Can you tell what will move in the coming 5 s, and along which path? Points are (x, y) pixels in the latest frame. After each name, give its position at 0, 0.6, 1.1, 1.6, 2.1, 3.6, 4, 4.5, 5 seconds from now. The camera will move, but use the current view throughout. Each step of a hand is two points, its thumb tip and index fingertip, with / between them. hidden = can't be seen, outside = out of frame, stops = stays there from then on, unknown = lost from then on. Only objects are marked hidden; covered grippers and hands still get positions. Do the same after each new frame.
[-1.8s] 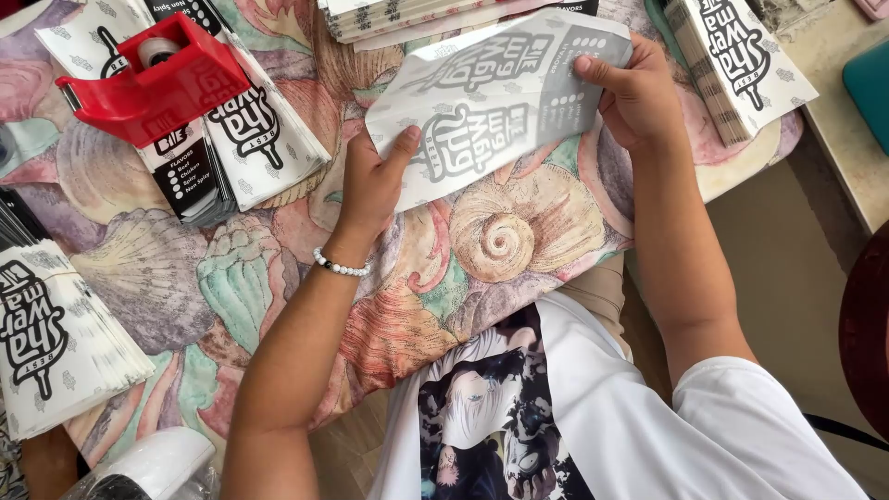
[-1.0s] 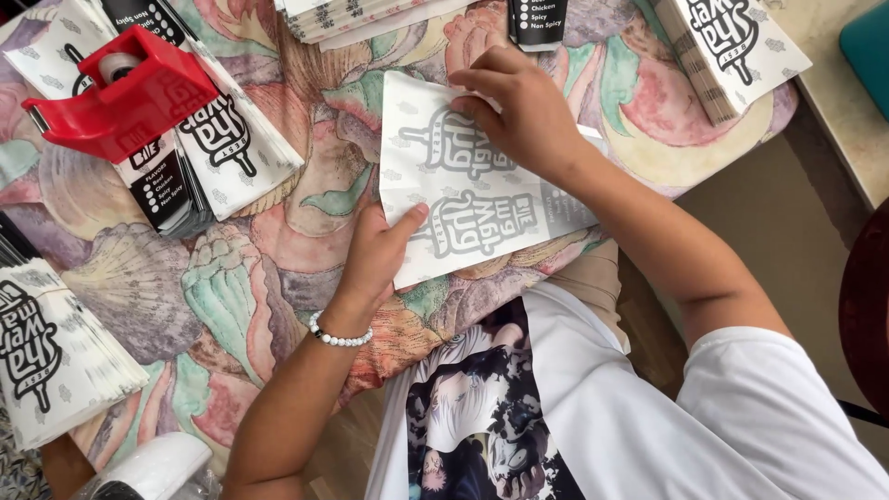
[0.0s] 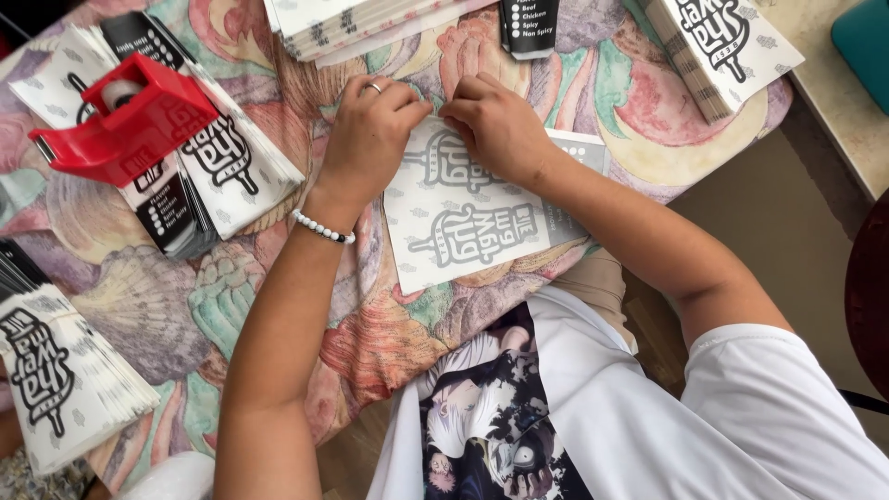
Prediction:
left hand: (418, 110)/(430, 104) (418, 118)/(420, 118) (406, 114)/(408, 120) (376, 110)/(380, 118) (418, 153)/(435, 118) (421, 155)/(458, 121) (429, 164)/(467, 124) (440, 162)/(487, 123) (426, 162)/(476, 125)
right hand: (446, 117)/(440, 114) (468, 140)/(449, 129) (460, 128)/(457, 136) (464, 127)/(451, 132) (502, 131)/(499, 139) (571, 150)/(544, 140) (572, 150)/(516, 126) (579, 150)/(515, 129) (585, 159)/(570, 146)

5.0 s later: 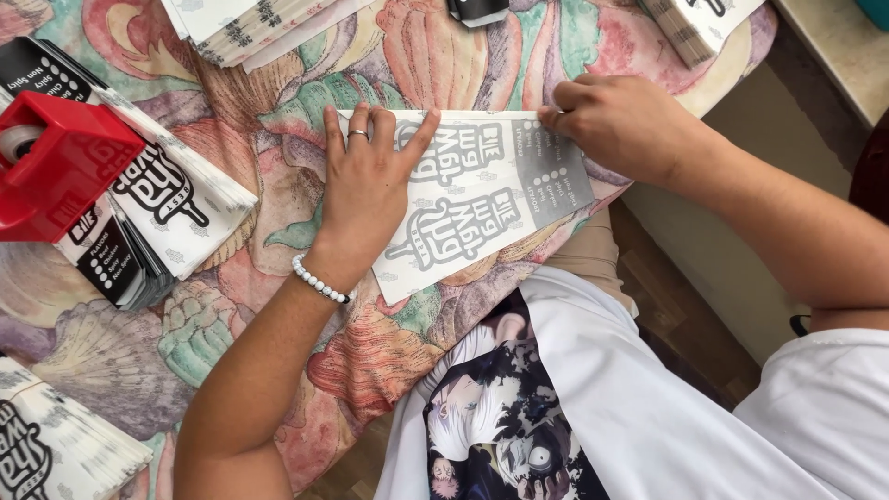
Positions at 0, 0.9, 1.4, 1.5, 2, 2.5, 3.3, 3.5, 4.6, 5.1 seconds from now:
black-and-white printed shawarma paper wrapper: (465, 192) (454, 196) (454, 199) (456, 199) (455, 193) (450, 193) (453, 195) (452, 196) (457, 177) (455, 103)
left hand: (386, 160)/(434, 111) (374, 141)/(394, 123) (372, 144)/(395, 117) (374, 143)/(395, 117) (379, 139)/(398, 122) (370, 143)/(386, 121) (376, 148)/(393, 120) (379, 144)/(394, 116) (456, 152)/(446, 141) (399, 132)/(397, 125)
right hand: (558, 130)/(540, 118) (489, 144)/(485, 136) (479, 146)/(471, 126) (438, 144)/(428, 127) (537, 141)/(536, 126) (435, 137)/(432, 131) (473, 143)/(469, 131) (431, 135)/(431, 123) (572, 128)/(592, 72) (508, 155)/(512, 74)

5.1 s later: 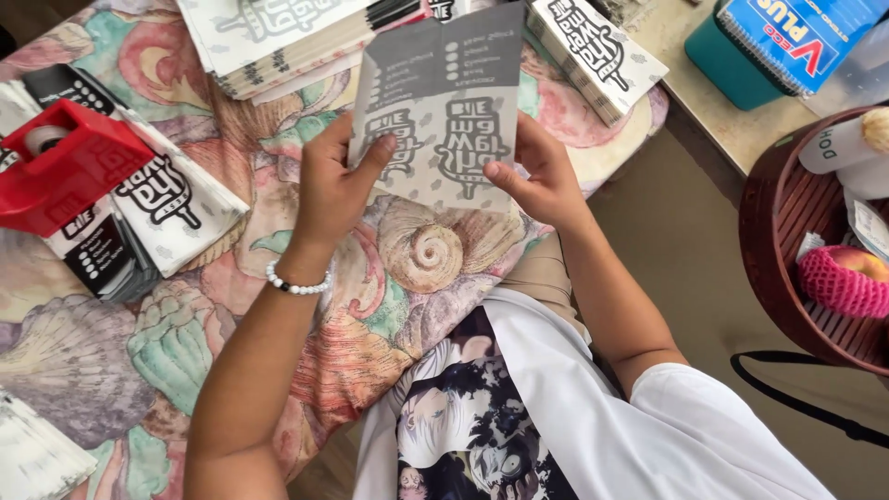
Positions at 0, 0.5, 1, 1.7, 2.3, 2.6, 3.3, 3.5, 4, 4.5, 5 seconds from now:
black-and-white printed shawarma paper wrapper: (438, 122) (484, 165) (442, 172) (462, 175) (457, 168) (456, 170) stops
left hand: (394, 139)/(393, 135) (257, 171)/(329, 115) (347, 177)/(344, 164) (372, 242)/(381, 236) (379, 248)/(386, 242) (380, 244)/(386, 240) (382, 244)/(381, 243) (391, 248)/(387, 250) (384, 255)/(388, 251) (377, 239)/(384, 237) (375, 238)/(386, 236)
right hand: (478, 166)/(481, 106) (515, 128)/(548, 121) (421, 113)/(407, 103) (439, 244)/(429, 237) (429, 227)/(430, 225) (424, 226)/(424, 225) (416, 227)/(415, 224) (419, 236)/(417, 231) (424, 227)/(421, 228) (425, 216)/(426, 219) (451, 213)/(452, 214)

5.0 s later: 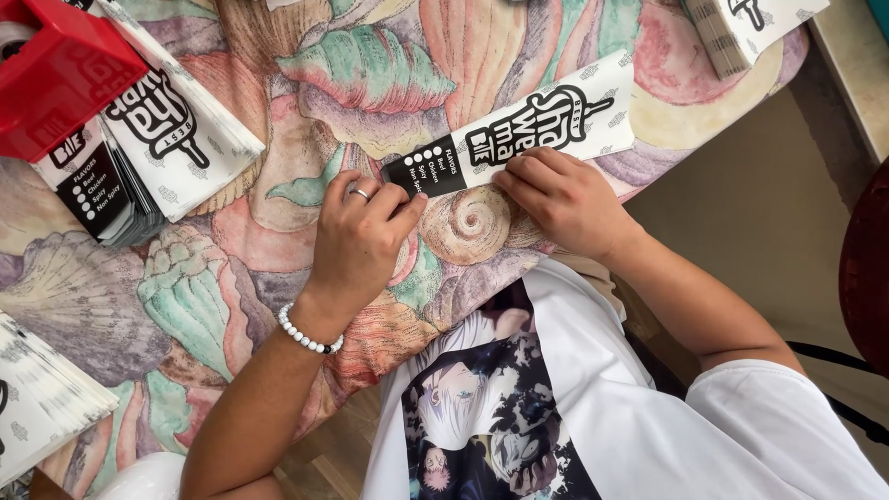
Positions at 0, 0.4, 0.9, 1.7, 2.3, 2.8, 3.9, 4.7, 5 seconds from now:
left hand: (408, 203)/(420, 201) (409, 198)/(423, 185) (412, 192)/(419, 185) (413, 198)/(425, 189) (428, 203)/(457, 191) (409, 205)/(454, 194) (431, 207)/(457, 183) (429, 209)/(462, 180) (442, 210)/(469, 180)
right hand: (502, 184)/(502, 182) (554, 170)/(550, 170) (566, 164)/(554, 165) (590, 163)/(579, 162) (500, 182)/(494, 180) (564, 170)/(556, 165) (451, 156)/(443, 144) (578, 90)/(569, 103) (569, 177)/(557, 172)

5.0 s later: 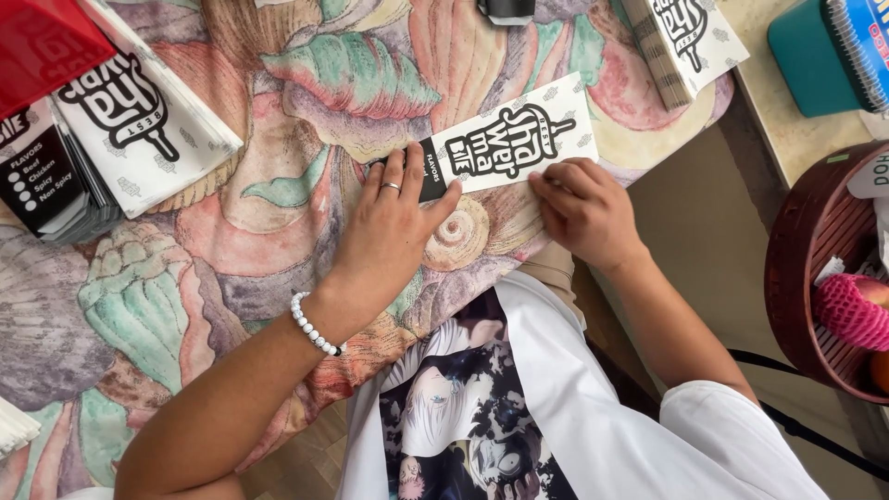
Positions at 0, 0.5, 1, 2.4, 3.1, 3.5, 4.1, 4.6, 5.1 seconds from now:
left hand: (423, 216)/(451, 188) (415, 211)/(450, 189) (413, 204)/(454, 197) (439, 202)/(452, 188) (426, 208)/(441, 173) (403, 214)/(419, 180) (414, 218)/(420, 180) (414, 189)/(406, 166) (421, 159)/(402, 148)
right hand: (543, 190)/(532, 184) (582, 180)/(575, 176) (596, 163)/(583, 165) (599, 98)/(568, 83) (581, 181)/(571, 176) (579, 180)/(572, 174) (471, 167)/(433, 147) (575, 121)/(541, 85) (570, 119)/(537, 86)

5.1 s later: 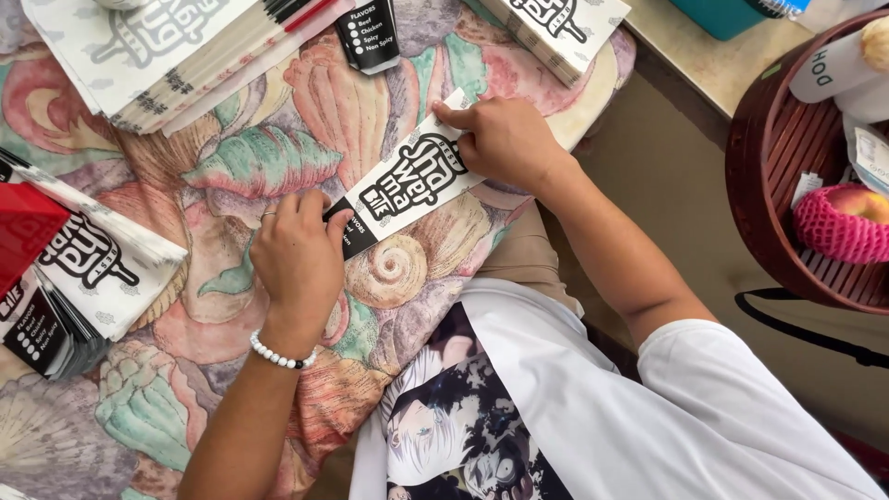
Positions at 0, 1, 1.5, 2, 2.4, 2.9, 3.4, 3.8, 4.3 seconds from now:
black-and-white printed shawarma paper wrapper: (403, 185) (354, 164) (425, 170) outside outside outside stops
black-and-white printed shawarma paper wrapper: (156, 25) (156, 25) (156, 25) (156, 25) (156, 25) (155, 5) (144, 4) (135, 13) (142, 13)
left hand: (348, 211)/(326, 207) (247, 196)/(243, 222) (340, 181)/(312, 205) (142, 93)/(115, 66) (198, 112)/(164, 72) (145, 97)/(138, 72) (103, 84)/(94, 75) (122, 88)/(79, 48) (120, 76)/(97, 67)
right hand: (475, 128)/(436, 109) (481, 89)/(477, 91) (406, 156)/(436, 147) outside outside (159, 93)/(131, 69) (141, 61)/(149, 52) (157, 4)/(145, 21) (132, 65)/(144, 60)

